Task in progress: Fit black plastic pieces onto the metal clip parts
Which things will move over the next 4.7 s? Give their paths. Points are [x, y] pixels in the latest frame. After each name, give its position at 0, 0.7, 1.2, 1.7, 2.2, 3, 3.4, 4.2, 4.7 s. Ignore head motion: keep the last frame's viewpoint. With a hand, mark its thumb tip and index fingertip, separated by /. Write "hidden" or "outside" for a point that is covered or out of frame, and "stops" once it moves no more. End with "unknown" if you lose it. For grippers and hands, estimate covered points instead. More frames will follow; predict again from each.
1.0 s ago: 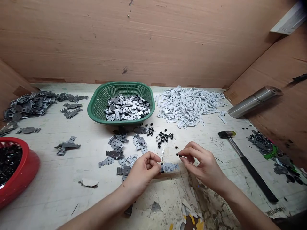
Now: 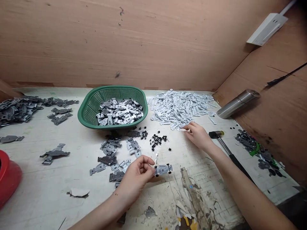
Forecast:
grey metal clip plate: [163, 169] [164, 169] [163, 169] [162, 171] [163, 171] [164, 177] [164, 178] [122, 116] hidden
white slotted clip cover: [184, 130] [180, 149] [177, 147] [171, 167] [164, 169] [164, 175] [164, 176] [122, 115] hidden
left hand: [156, 168]/[154, 165] [157, 168]/[154, 165] [156, 168]/[154, 165] [156, 168]/[154, 165] [156, 167]/[154, 164] [157, 172]/[153, 166] [157, 174]/[155, 167] [117, 117]/[115, 115] [142, 155]/[139, 154]
right hand: [186, 131]/[183, 130] [189, 152]/[181, 148] [188, 155]/[180, 152] [179, 164]/[181, 169] [173, 167]/[176, 174] [170, 170]/[171, 177] [172, 179]/[175, 183] [176, 152]/[171, 152] [172, 153]/[173, 149]

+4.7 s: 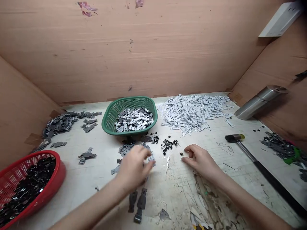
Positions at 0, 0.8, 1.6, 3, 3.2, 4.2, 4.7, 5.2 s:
grey metal clip plate: [150, 158] [169, 170] [174, 169] [179, 178] [179, 180] [174, 174] [176, 173] [176, 171]
black plastic wheel axle: [182, 154] [185, 155] [179, 156] [172, 177] [173, 179] [170, 174] stops
black plastic wheel axle: hidden hidden hidden hidden [167, 149] [184, 172] stops
left hand: [154, 157]/[152, 157] [165, 165]/[164, 166] [170, 168]/[165, 172] [171, 177]/[168, 177] [171, 179]/[168, 178] [172, 173]/[167, 175] [172, 172]/[166, 175] [171, 171]/[165, 173]
right hand: [185, 157]/[186, 153] [187, 157]/[186, 158] [180, 158]/[179, 157] [174, 156]/[171, 152] [166, 151]/[168, 150] [190, 179]/[184, 177] [188, 184]/[184, 181] [190, 131]/[184, 133]

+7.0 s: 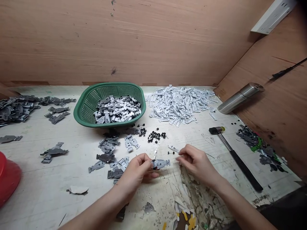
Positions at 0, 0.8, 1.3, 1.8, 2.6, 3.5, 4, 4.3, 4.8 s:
grey metal clip plate: [161, 164] [161, 165] [160, 166] [161, 166] [160, 165] [160, 165] [161, 163] [139, 109] hidden
grey metal clip plate: hidden hidden hidden hidden hidden hidden [133, 143] [138, 146] [147, 151]
black plastic wheel axle: [171, 153] [179, 166] [166, 164] [167, 165] [167, 164] hidden hidden hidden hidden
white slotted clip cover: [174, 149] [173, 148] [173, 148] [173, 148] [164, 163] [161, 163] [161, 162] [139, 108] hidden
left hand: [156, 161]/[149, 166] [156, 162]/[150, 166] [157, 164]/[150, 168] [156, 163]/[149, 167] [154, 161]/[149, 166] [156, 163]/[150, 166] [156, 161]/[153, 164] [139, 147]/[137, 142] [148, 164]/[151, 162]
right hand: [179, 157]/[180, 157] [177, 162]/[175, 164] [172, 167]/[168, 167] [181, 151]/[183, 147] [173, 161]/[174, 159] [170, 161]/[172, 160] [169, 161]/[173, 168] [148, 111]/[151, 119] [158, 142]/[160, 144]

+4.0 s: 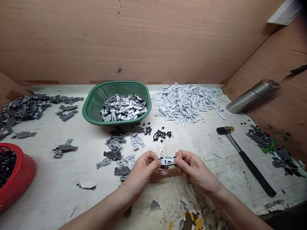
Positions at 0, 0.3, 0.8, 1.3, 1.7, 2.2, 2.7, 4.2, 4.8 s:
grey metal clip plate: [167, 162] [146, 107] hidden hidden hidden hidden hidden hidden hidden
grey metal clip plate: [140, 141] [145, 144] [153, 150] [162, 155] [169, 173] [168, 165] [167, 165] [169, 169] [168, 168]
black plastic wheel axle: hidden hidden [162, 141] [168, 148] [171, 146] [164, 149] [161, 165] [162, 170] [161, 168]
black plastic wheel axle: hidden hidden hidden hidden hidden hidden hidden [179, 150] [174, 166]
white slotted clip cover: [167, 160] [146, 106] hidden hidden hidden hidden hidden hidden hidden
left hand: [163, 160]/[159, 162] [145, 145]/[143, 140] [154, 162]/[156, 160] [160, 158]/[156, 161] [163, 172]/[160, 175] [161, 166]/[159, 170] [161, 165]/[159, 169] [161, 170]/[159, 172] [162, 168]/[159, 170]
right hand: [176, 160]/[180, 167] [156, 109]/[158, 117] [164, 141]/[166, 143] [172, 147]/[169, 150] [174, 147]/[172, 149] [169, 151]/[166, 154] [170, 155]/[167, 156] [182, 155]/[181, 155] [180, 172]/[177, 175]

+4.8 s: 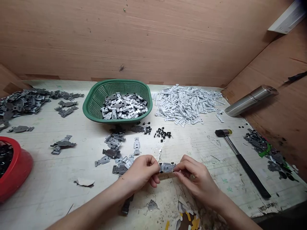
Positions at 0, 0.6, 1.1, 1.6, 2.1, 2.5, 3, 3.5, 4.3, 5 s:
grey metal clip plate: [167, 167] [168, 165] [167, 165] [167, 166] [168, 166] [168, 167] [168, 168] [170, 168] [167, 165] [159, 164]
white slotted clip cover: hidden [184, 124] [178, 140] [177, 137] [186, 155] [173, 164] [169, 166] [170, 166] [167, 164] [160, 163]
white slotted clip cover: hidden hidden [176, 136] [179, 142] [182, 149] stops
left hand: [161, 168]/[158, 170] [161, 165]/[157, 168] [161, 165]/[157, 168] [160, 165]/[157, 168] [161, 166]/[157, 169] [162, 165]/[158, 169] [162, 165]/[158, 169] [164, 165]/[160, 169] [166, 163]/[161, 163] [167, 164]/[165, 168]
right hand: [179, 172]/[176, 175] [188, 124]/[183, 126] [187, 140]/[181, 140] [178, 140]/[175, 139] [193, 156]/[200, 164] [182, 164]/[181, 176] [176, 165]/[178, 177] [180, 169]/[178, 168] [174, 165]/[177, 168] [169, 165]/[173, 165]

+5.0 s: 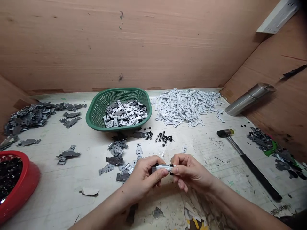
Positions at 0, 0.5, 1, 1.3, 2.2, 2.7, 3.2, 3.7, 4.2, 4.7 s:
grey metal clip plate: hidden hidden hidden [154, 158] [169, 172] [171, 168] [169, 168] [166, 167] [167, 162] [168, 165]
black plastic wheel axle: hidden hidden hidden hidden [175, 151] [173, 152] [171, 158] [163, 169] [160, 165] [160, 167]
black plastic wheel axle: hidden hidden hidden hidden hidden hidden hidden hidden [157, 141] [170, 148]
white slotted clip cover: [163, 168] [160, 162] hidden hidden hidden hidden hidden hidden hidden hidden
left hand: [169, 169]/[168, 173] [165, 163]/[164, 167] [139, 147]/[139, 143] [152, 159]/[157, 158] [166, 169]/[164, 165] [168, 167]/[161, 166] [167, 168]/[161, 166] [165, 168]/[157, 164] [160, 164]/[155, 160] [160, 166]/[157, 161]
right hand: [172, 169]/[176, 169] [170, 155]/[171, 166] [141, 106]/[146, 117] [183, 139]/[182, 142] [179, 152]/[174, 153] [180, 157]/[171, 154] [177, 163]/[171, 165] [171, 172]/[166, 174] [159, 141]/[157, 141] [174, 149]/[173, 152]

